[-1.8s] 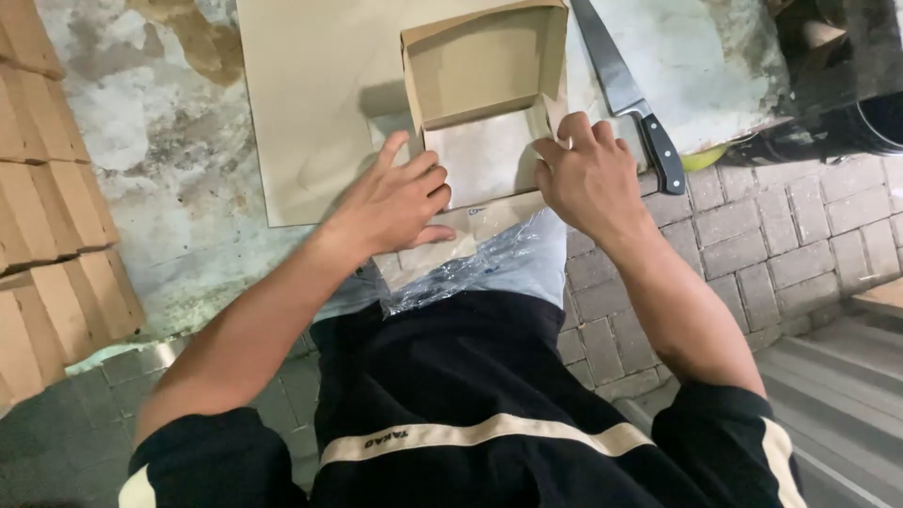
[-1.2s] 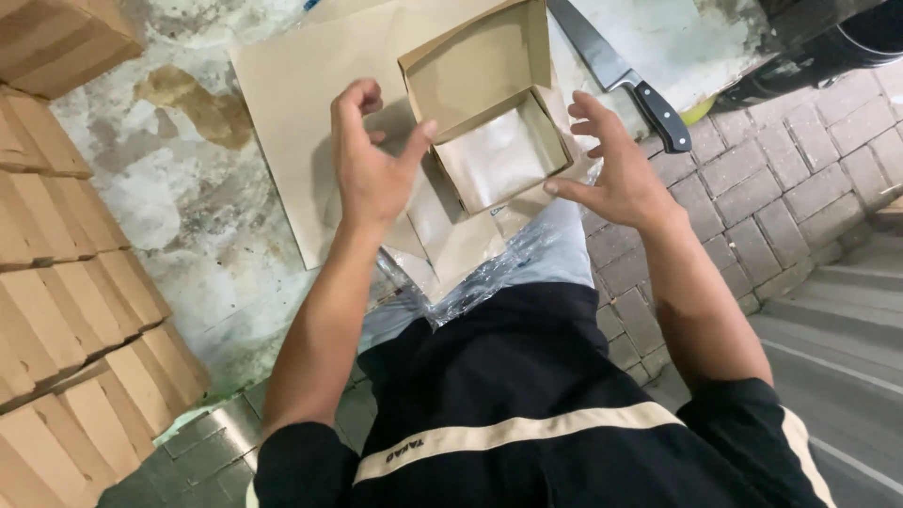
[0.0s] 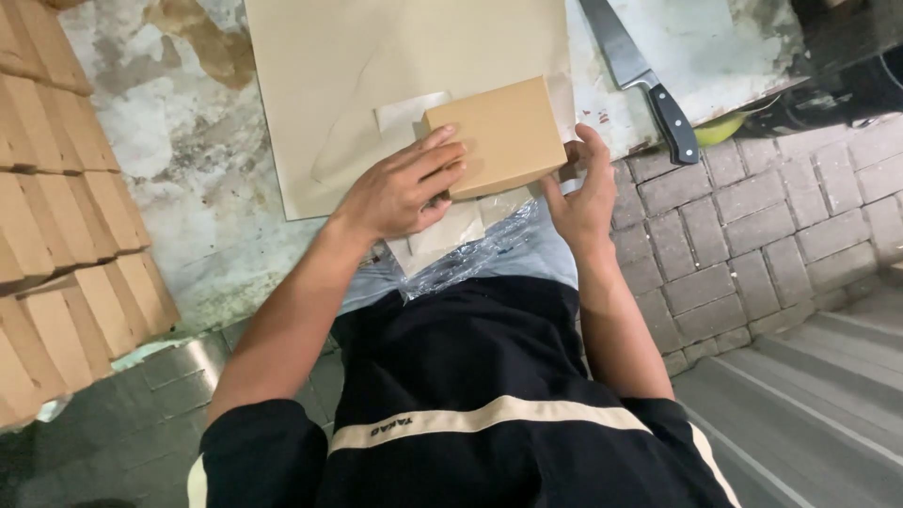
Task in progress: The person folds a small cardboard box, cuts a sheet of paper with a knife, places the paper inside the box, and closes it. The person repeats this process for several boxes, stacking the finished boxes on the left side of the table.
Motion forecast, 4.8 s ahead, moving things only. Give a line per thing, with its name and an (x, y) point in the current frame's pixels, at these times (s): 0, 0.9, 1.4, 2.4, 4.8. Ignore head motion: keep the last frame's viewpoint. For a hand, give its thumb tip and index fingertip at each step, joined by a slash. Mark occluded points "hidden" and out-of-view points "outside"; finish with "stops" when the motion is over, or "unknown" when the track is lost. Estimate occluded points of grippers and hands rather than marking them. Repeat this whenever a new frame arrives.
small cardboard box: (497, 137) (287, 76) outside hidden hidden
glossy paper liner: (412, 127) (412, 127) (412, 127) (412, 127) (373, 117)
left hand: (453, 198)/(470, 170) (261, 158)/(190, 110) outside (286, 51)/(273, 26) (314, 142)/(328, 137)
right hand: (538, 171)/(583, 131) (385, 125)/(398, 106) (329, 163)/(327, 147) (550, 223)/(552, 217) unknown

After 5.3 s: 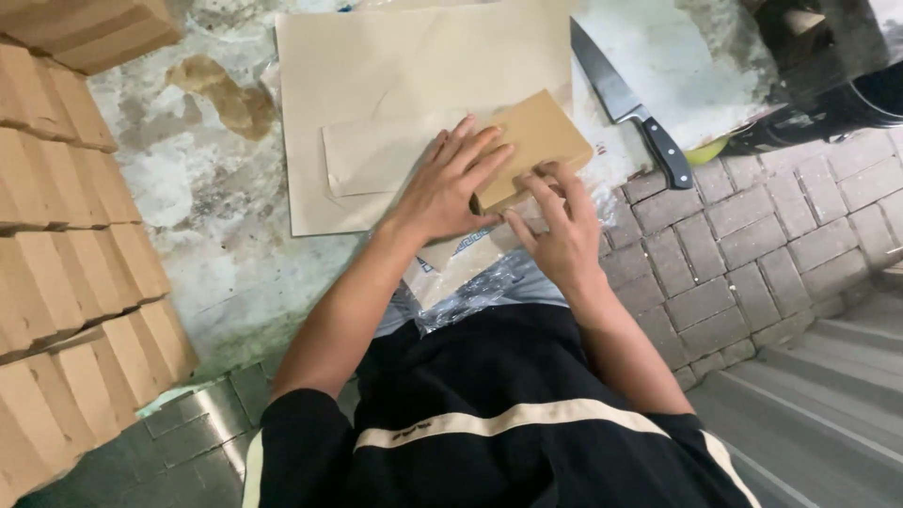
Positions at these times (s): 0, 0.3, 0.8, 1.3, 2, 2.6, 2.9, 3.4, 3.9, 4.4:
small cardboard box: (531, 147) (520, 149) (471, 69) (380, 16) (391, 52) stops
black-handled kitchen knife: (631, 109) (631, 109) (631, 109) (632, 110) (681, 219) (639, 276) (635, 304) (557, 260) (545, 247) (556, 256)
glossy paper liner: (388, 155) (388, 155) (388, 155) (388, 155) (402, 157) (497, 177) (544, 151) (569, 126) (536, 108) (541, 98)
left hand: (506, 225)/(515, 144) (508, 142)/(497, 109) (411, 12)/(406, 13) outside (478, 184)/(463, 173) (535, 217)/(534, 209) (579, 187)/(587, 180) (547, 207)/(549, 215) (544, 192)/(550, 148) (572, 170)/(567, 120)
right hand: (509, 206)/(528, 170) (557, 198)/(593, 162) (603, 165)/(646, 132) (632, 146)/(665, 108) (669, 260)/(686, 242) (649, 317)/(651, 288) (649, 348)/(645, 323) (563, 317)/(562, 269) (536, 295)/(563, 264) (548, 280)/(539, 272)

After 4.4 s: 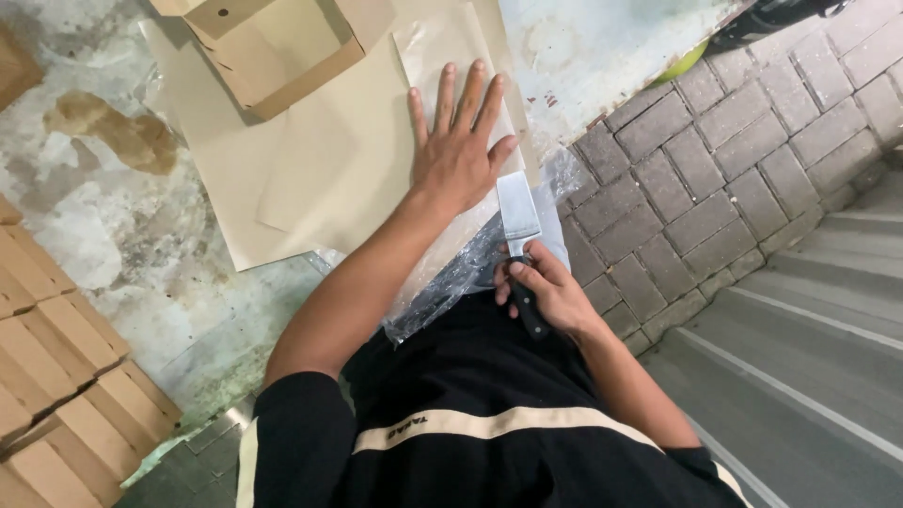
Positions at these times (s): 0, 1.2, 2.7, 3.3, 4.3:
black-handled kitchen knife: (521, 229) (526, 246) (565, 177) (593, 122) outside
glossy paper liner: (449, 63) (453, 150) (452, 144) (333, 130) (408, 302)
left hand: (514, 134)/(498, 74) (494, 137)/(472, 76) (490, 143)/(478, 88) (333, 184)/(326, 142) (355, 311)/(403, 259)
right hand: (512, 264)/(502, 254) (524, 288)/(517, 289) (559, 232)/(555, 242) (597, 168)/(605, 120) (409, 286)/(392, 248)

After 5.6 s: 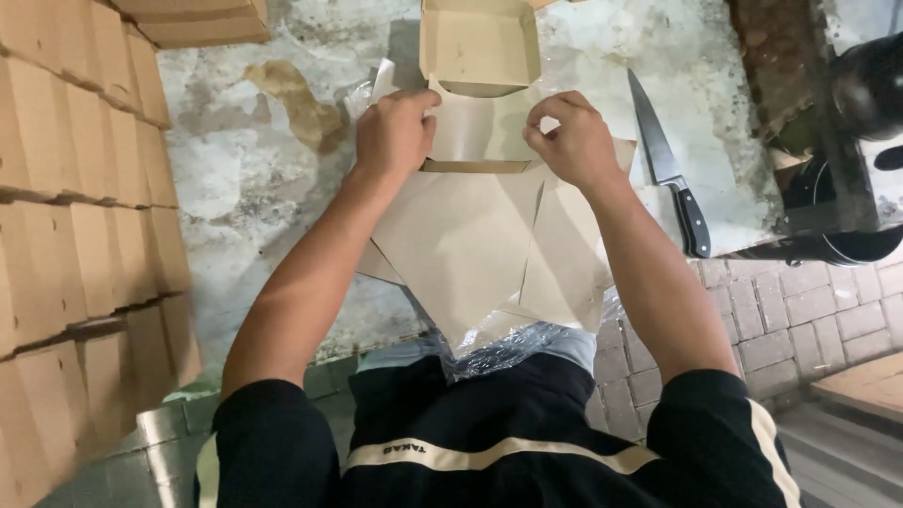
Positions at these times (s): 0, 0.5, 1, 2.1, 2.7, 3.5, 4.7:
small cardboard box: (480, 87) (476, 92) (482, 90) (499, 159) (528, 233) (502, 217) hidden
glossy paper liner: (480, 127) (475, 130) (481, 131) (487, 180) hidden hidden hidden
left hand: (419, 119)/(432, 107) (413, 141)/(425, 127) (444, 118)/(408, 70) (445, 184)/(457, 132) (480, 290)/(522, 259) (485, 280)/(482, 238) outside
right hand: (533, 131)/(531, 123) (533, 141)/(531, 154) (515, 149)/(527, 153) (529, 202)/(576, 144) (551, 247)/(561, 237) (500, 296)/(508, 237) (602, 300)/(614, 282)

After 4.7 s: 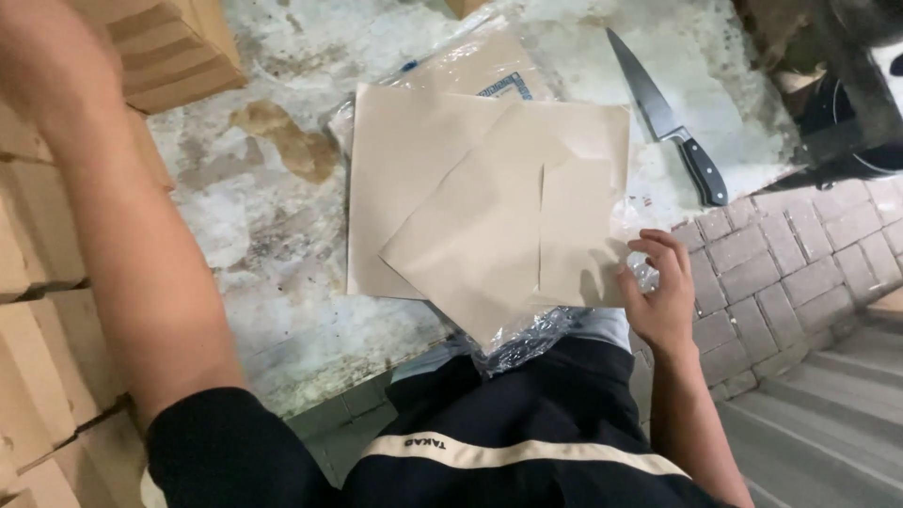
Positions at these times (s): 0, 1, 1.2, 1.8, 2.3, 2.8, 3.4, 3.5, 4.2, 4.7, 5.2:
small cardboard box: hidden hidden hidden (573, 242) (493, 204) (482, 209) (476, 194) (476, 194) (495, 207) (507, 210) (510, 206)
glossy paper liner: (578, 230) (578, 230) (578, 230) (578, 230) (578, 230) (594, 220) (623, 233) (631, 231) (670, 208) (665, 208) (647, 231)
right hand: (623, 264)/(631, 243) (595, 266)/(618, 221) (606, 266)/(630, 226) (625, 267)/(630, 212) (589, 292)/(615, 231) (625, 294)/(609, 279) (657, 309)/(664, 296) (671, 303)/(664, 293) (723, 246)/(734, 246) (733, 254)/(737, 248) (725, 254)/(729, 258)

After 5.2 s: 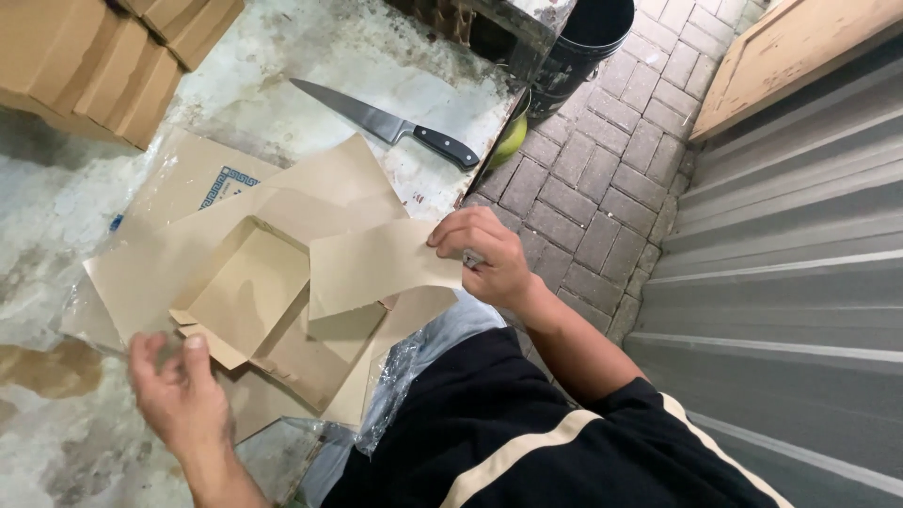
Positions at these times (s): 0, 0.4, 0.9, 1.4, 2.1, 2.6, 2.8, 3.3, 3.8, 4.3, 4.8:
glossy paper liner: (381, 265) (364, 264) (357, 256) (309, 327) (301, 342) (298, 349) (299, 352) (306, 352) (304, 355) (309, 346) (310, 354)
left hand: (193, 340)/(149, 330) outside outside (314, 363)/(287, 329) (252, 398)/(245, 396) (288, 386)/(289, 407) (289, 391)/(292, 411) (296, 382)/(288, 388) (296, 381)/(265, 378) (280, 378)/(265, 388) (191, 356)/(162, 350)
right hand: (433, 255)/(440, 254) (430, 251)/(440, 238) (412, 234)/(427, 224) (357, 283)/(367, 267) (375, 260)/(385, 264) (345, 279)/(363, 274) (350, 280)/(369, 279) (347, 295)/(357, 276) (359, 309)/(360, 279) (360, 320)/(368, 309) (371, 374)/(337, 288)

